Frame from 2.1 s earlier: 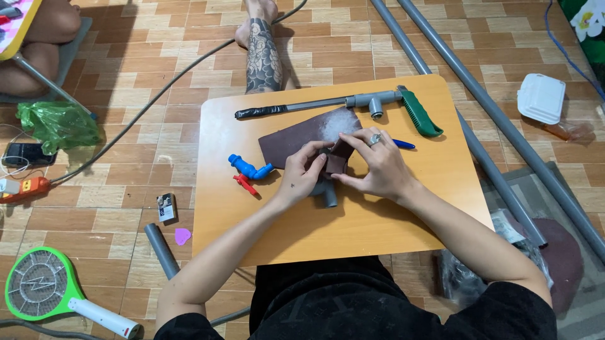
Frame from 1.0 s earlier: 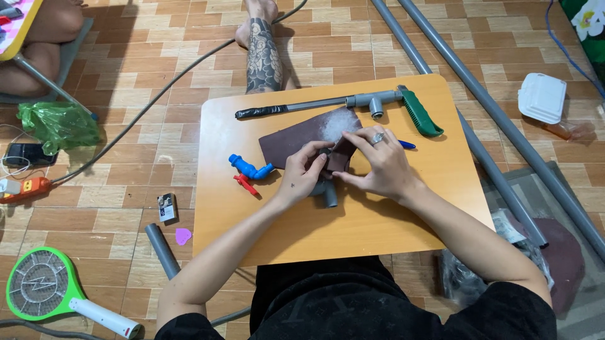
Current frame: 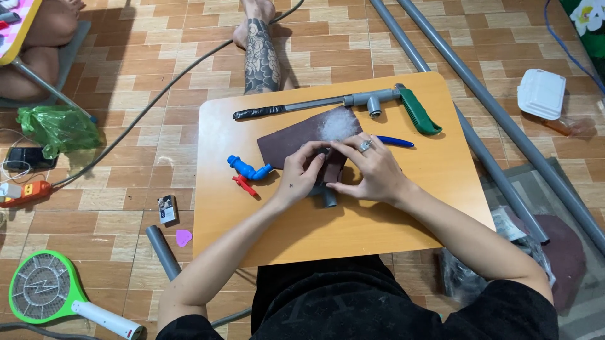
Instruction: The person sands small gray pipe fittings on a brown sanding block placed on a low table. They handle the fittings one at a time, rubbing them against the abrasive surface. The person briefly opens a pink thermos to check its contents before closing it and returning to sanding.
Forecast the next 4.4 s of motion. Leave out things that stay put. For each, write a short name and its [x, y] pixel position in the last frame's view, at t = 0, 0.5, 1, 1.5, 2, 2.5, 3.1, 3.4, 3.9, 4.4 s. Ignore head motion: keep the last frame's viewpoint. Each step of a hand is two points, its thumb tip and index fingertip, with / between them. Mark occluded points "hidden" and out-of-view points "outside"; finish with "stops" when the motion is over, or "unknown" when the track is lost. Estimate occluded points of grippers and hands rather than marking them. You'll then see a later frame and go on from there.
right hand: [330, 181]/[330, 142] [331, 175]/[334, 139] [335, 170]/[339, 132] [333, 174]/[335, 137] [332, 180]/[329, 142] [335, 174]/[335, 136] [330, 180]/[328, 148] [337, 174]/[338, 137] [332, 183]/[329, 149] [334, 177]/[335, 142]

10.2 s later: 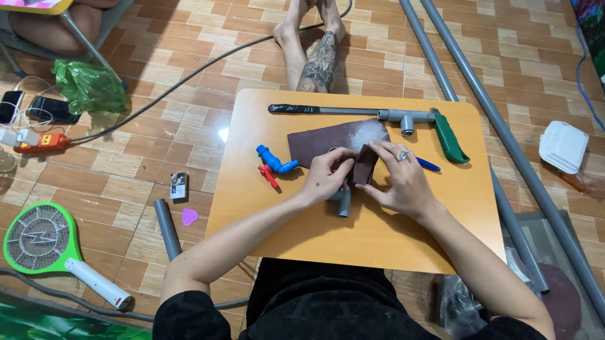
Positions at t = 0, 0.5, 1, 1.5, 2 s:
small folded brown sandpaper: [364, 165] [364, 166] [364, 168] [364, 170] [325, 156]
small gray plastic disc: [354, 159] [358, 160] [355, 164] [353, 165] [335, 156]
left hand: [349, 161]/[358, 156] [355, 165]/[359, 156] [358, 170]/[357, 146] [365, 177]/[365, 153] [352, 164]/[348, 141]
right hand: [362, 183]/[368, 142] [358, 189]/[369, 141] [359, 186]/[364, 145] [363, 178]/[365, 159] [355, 179]/[377, 135]

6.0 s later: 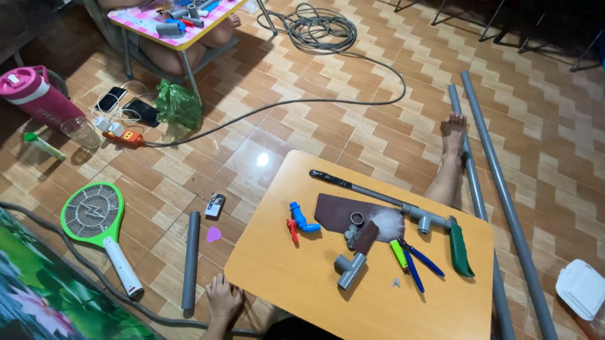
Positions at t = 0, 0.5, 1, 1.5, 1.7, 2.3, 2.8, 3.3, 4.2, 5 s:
left hand: [241, 287]/[231, 282] [237, 285]/[229, 284] [209, 248]/[215, 254] [320, 201]/[312, 197] [347, 191]/[345, 176] [342, 192]/[337, 171] [350, 193]/[348, 181] [367, 221]/[364, 208] [366, 221]/[355, 217] [363, 217]/[371, 205]

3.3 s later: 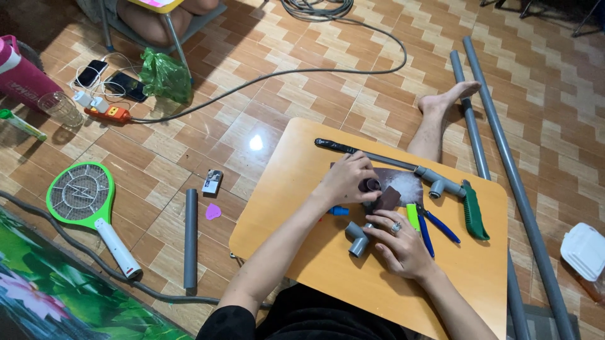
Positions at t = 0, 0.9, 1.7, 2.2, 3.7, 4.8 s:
pink thermos: [21, 76] [21, 76] [21, 76] hidden [140, 116] [165, 166]
left hand: [378, 192]/[375, 179] [377, 192]/[365, 189] [375, 187]/[382, 175] [377, 189]/[377, 171] [148, 133]/[134, 101] [166, 175]/[156, 167]

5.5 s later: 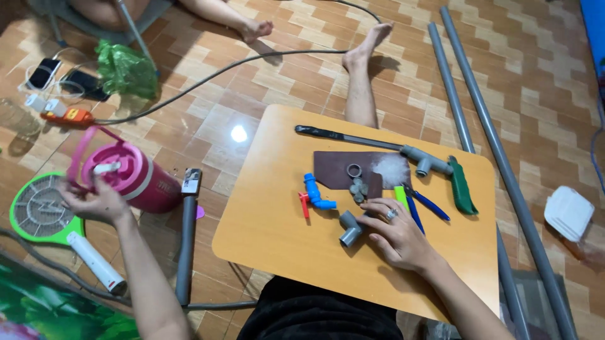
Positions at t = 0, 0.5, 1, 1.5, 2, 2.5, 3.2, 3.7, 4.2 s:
gray PVC tee fitting: [351, 229] [351, 229] [353, 217] [367, 208] [384, 205] hidden hidden hidden hidden
pink thermos: [132, 178] [161, 161] [198, 141] [250, 186] [340, 225] [345, 246] [375, 241] [356, 267] [366, 253]
right hand: [370, 234]/[358, 219] [401, 222]/[403, 203] [348, 267]/[339, 245] [353, 254]/[350, 232] [356, 255]/[355, 218] [373, 261]/[375, 207] [403, 289]/[415, 192] [394, 307]/[436, 185] [371, 286]/[451, 186]

